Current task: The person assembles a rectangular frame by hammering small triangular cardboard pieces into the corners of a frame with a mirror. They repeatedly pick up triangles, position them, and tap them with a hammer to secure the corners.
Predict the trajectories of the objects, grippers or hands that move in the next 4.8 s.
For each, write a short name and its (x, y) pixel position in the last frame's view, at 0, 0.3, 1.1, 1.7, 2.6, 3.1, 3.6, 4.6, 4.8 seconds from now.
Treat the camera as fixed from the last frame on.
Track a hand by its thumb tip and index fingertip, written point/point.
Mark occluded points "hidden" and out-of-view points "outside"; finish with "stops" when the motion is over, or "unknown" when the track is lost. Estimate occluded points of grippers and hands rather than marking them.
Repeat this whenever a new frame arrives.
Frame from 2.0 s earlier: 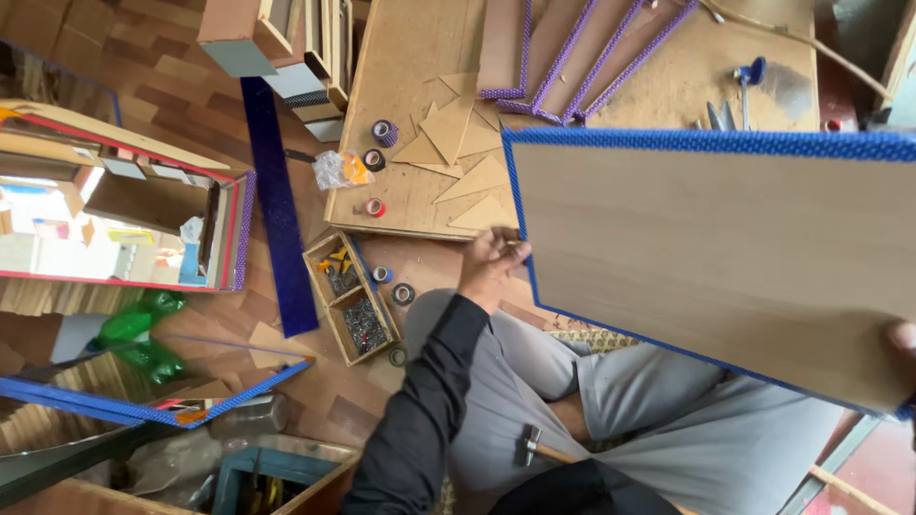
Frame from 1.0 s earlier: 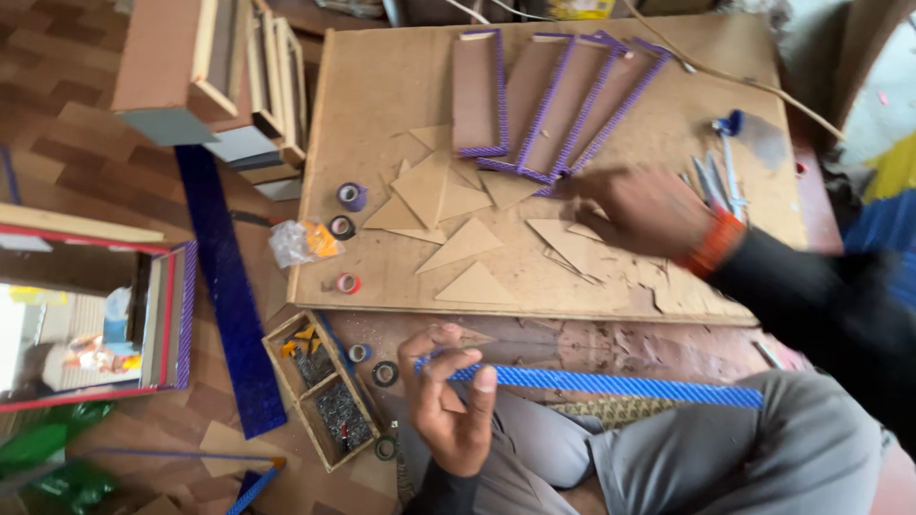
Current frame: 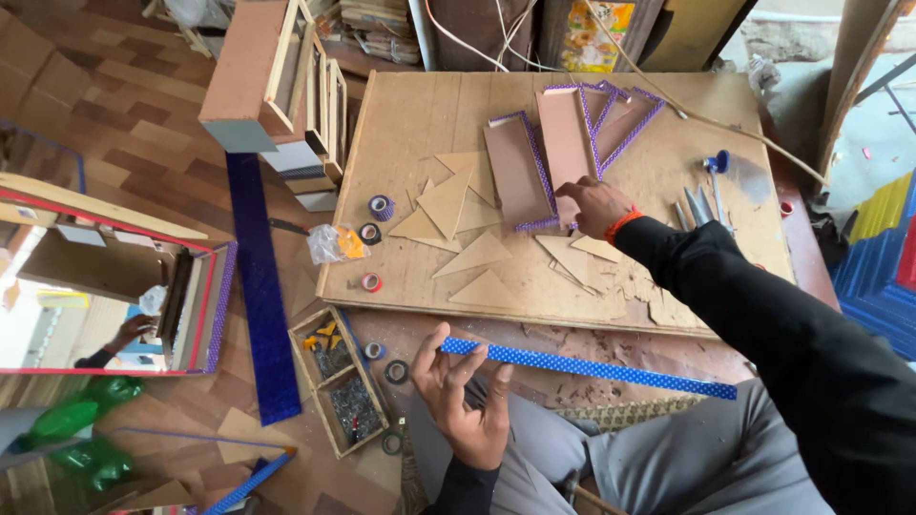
blue-edged mirror panel: (587, 369) (576, 373) (582, 374) (590, 368) (592, 360) (572, 348) (566, 348) (582, 350) (582, 352)
purple-trimmed shallow tray: (518, 172) (511, 165) (587, 312) (561, 320) (597, 292) (594, 281) (594, 282) (602, 283) (594, 288)
purple-trimmed shallow tray: (568, 143) (578, 186) stops
left hand: (507, 368)/(481, 349) (493, 367)/(471, 349) (497, 359)/(420, 333) (487, 340)/(447, 313) (467, 319)/(455, 302) (641, 394)/(661, 369) (680, 391)/(690, 357) (371, 395)/(361, 384) (361, 384)/(356, 385)
right hand: (574, 211)/(546, 188) (524, 210)/(508, 201) (443, 263)/(418, 251) (481, 268)/(466, 228) (732, 349)/(735, 348) (734, 360)/(732, 359) (733, 358)/(735, 359) (743, 378)/(744, 375) (733, 375)/(739, 377)

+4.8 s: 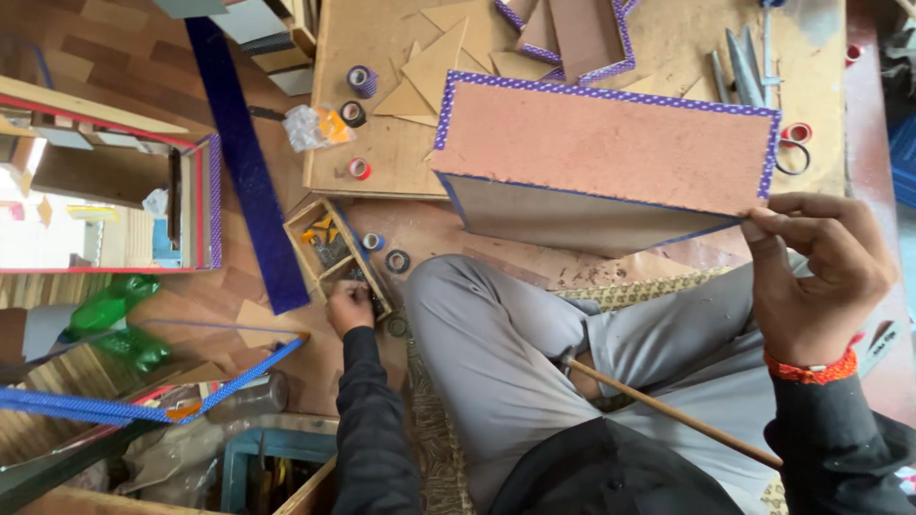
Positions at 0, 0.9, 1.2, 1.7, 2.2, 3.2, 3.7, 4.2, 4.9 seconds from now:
blue-edged mirror panel: (587, 217) (692, 236) (699, 234) (684, 243) (555, 216) (561, 213) (589, 223) stops
purple-trimmed shallow tray: (604, 143) (603, 150) (611, 150) (607, 154) (598, 155) (597, 147) (589, 153) (607, 159) (595, 151)
wooden-handled hammer: (666, 411) (666, 411) (683, 418) (809, 315) (824, 279) outside (761, 113) (792, 149) (781, 129)
left hand: (365, 269)/(360, 271) (690, 223)/(688, 211) (687, 221)/(684, 211) (691, 225)/(691, 211) (697, 224)/(692, 209) (668, 205)/(707, 169) (506, 211)/(502, 185) (376, 279)/(367, 267) (430, 187)/(428, 181)
right hand: (756, 229)/(763, 230) (673, 346)/(680, 301) (697, 450)/(678, 394) (835, 413)/(860, 353) (876, 374)/(878, 303) (893, 363)/(900, 313) (732, 235)/(752, 208) (747, 244)/(758, 236) (755, 237)/(762, 225)

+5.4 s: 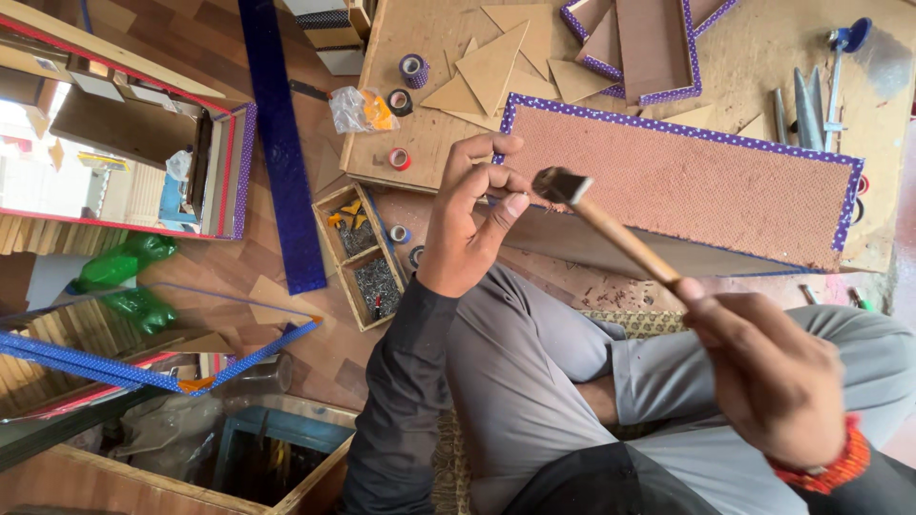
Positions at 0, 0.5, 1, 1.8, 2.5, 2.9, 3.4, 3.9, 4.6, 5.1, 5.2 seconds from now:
blue-edged mirror panel: (658, 257) (644, 251) (638, 256) (622, 246) (634, 248) (645, 263) (641, 260) (649, 262) (654, 264) (631, 264) (637, 275)
purple-trimmed shallow tray: (676, 183) (672, 179) (673, 178) (658, 183) (662, 177) (657, 184) (655, 191) (655, 186) (654, 186) (656, 195) (653, 208)
wooden-handled hammer: (644, 257) (712, 211) (634, 235) (740, 144) (729, 151) (709, 160) (735, 301) (735, 292) (855, 317) (710, 327) (682, 388)
left hand: (524, 198)/(521, 190) (519, 196)/(518, 162) (503, 194)/(513, 157) (389, 262)/(387, 251) (383, 253)/(377, 255) (611, 235)/(612, 226) (633, 235)/(624, 223) (626, 230)/(622, 213) (602, 225)/(626, 198) (595, 236)/(618, 207) (568, 254)/(551, 213)
right hand: (712, 324)/(692, 287) (754, 310)/(739, 258) (747, 320)/(709, 288) (746, 265)/(754, 225) (745, 269)/(754, 227) (738, 277)/(740, 237) (810, 385)/(812, 320) (822, 400)/(818, 328) (848, 387)/(839, 316) (764, 423)/(760, 367) (723, 451)/(715, 405)

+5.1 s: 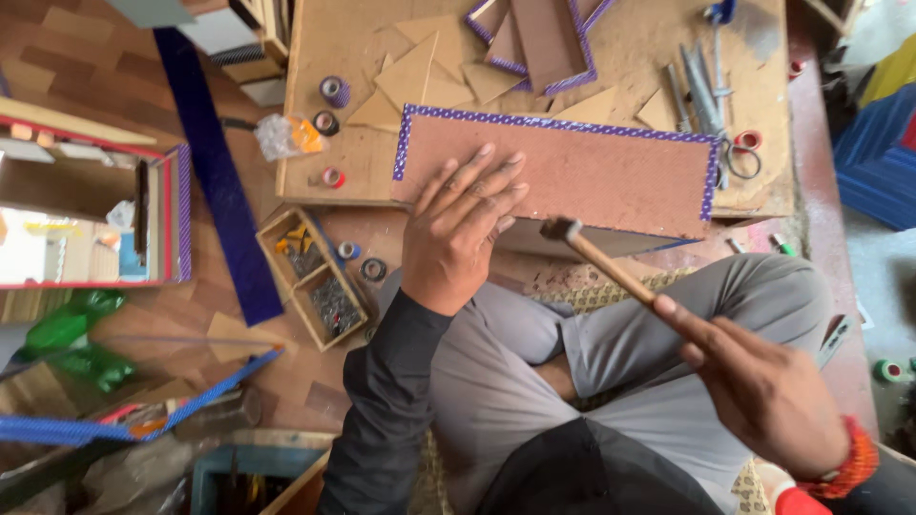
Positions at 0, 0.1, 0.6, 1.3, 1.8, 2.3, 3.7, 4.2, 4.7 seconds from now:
blue-edged mirror panel: (544, 239) (554, 249) (401, 243) (468, 257) (482, 261) (482, 261) (482, 261) (482, 261) (472, 253)
purple-trimmed shallow tray: (554, 172) (556, 184) (550, 222) (611, 238) (612, 253) stops
wooden-handled hammer: (637, 289) (624, 350) (600, 414) stops
cardboard triangle: (590, 107) (590, 107) (590, 107) (590, 107) (588, 99) (618, 76) hidden (678, 124) (670, 131)
cardboard triangle: hidden hidden (536, 137) (536, 137) (536, 137) (562, 141) (578, 123) (574, 137) (579, 169)
cardboard triangle: hidden hidden hidden (461, 175) (461, 175) (474, 194) (503, 154) stops
left hand: (501, 218)/(512, 187) (483, 238)/(457, 202) (459, 260)/(419, 238) (579, 272)/(561, 253) (468, 186)/(444, 166) (463, 205)/(457, 165) unknown
right hand: (687, 367)/(673, 315) (658, 400)/(644, 359) (666, 364)/(667, 331) (647, 225)/(637, 199) (552, 151)/(544, 91) (568, 152)/(562, 97) (625, 100)/(635, 76) (583, 147)/(576, 118) (686, 132)/(684, 99)

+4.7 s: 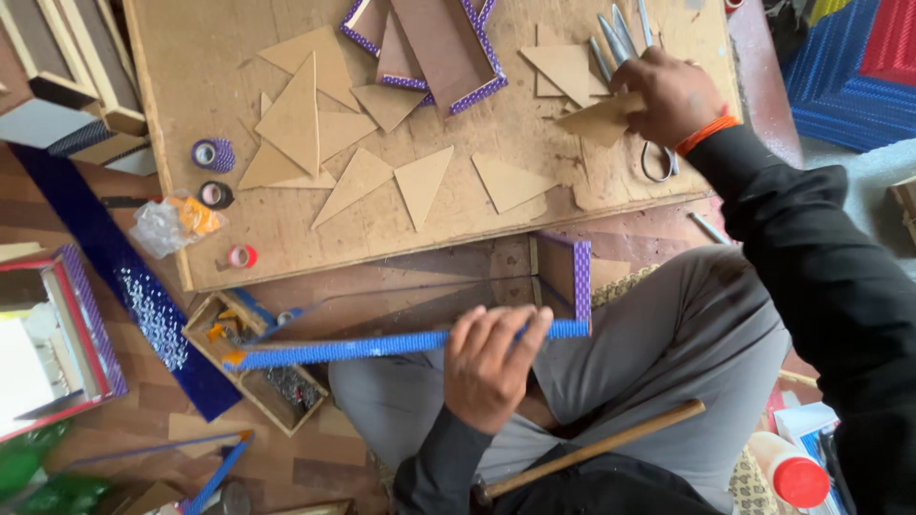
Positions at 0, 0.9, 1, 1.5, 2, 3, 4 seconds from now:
blue-edged mirror panel: (408, 332) (405, 333) (404, 329) (403, 330) (407, 329) (402, 354) (403, 327)
purple-trimmed shallow tray: (564, 279) (565, 257) (567, 243) (568, 241) (568, 239) (567, 267) (575, 230)
cardboard triangle: (601, 120) (558, 322) (563, 313) (556, 294) (555, 288) (581, 318) (549, 290)
left hand: (525, 337)/(542, 310) (545, 336)/(533, 302) (539, 335)/(529, 299) (549, 328)/(524, 275) (545, 272)/(541, 238) (547, 373)/(527, 331) (297, 374)/(288, 373)
right hand: (619, 115)/(609, 79) (591, 304)/(621, 258) (582, 283)/(614, 227) (573, 324)/(575, 304) (573, 321)/(576, 303) (604, 340)/(605, 333) (593, 327)/(569, 314)

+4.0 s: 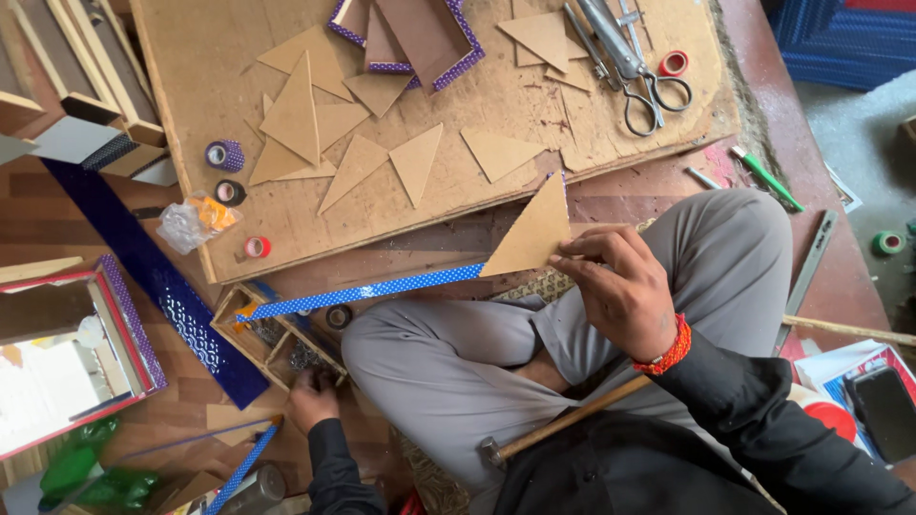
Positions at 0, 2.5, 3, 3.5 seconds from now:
blue-edged mirror panel: (401, 285) hidden (377, 291) (402, 277)
wooden-handled hammer: (580, 412) hidden (637, 296) (647, 281)
cardboard triangle: (534, 236) hidden (539, 215) (545, 215)
right hand: (582, 270)/(555, 257) (658, 349)/(648, 326) (720, 366)/(691, 331) (708, 358)/(686, 311)

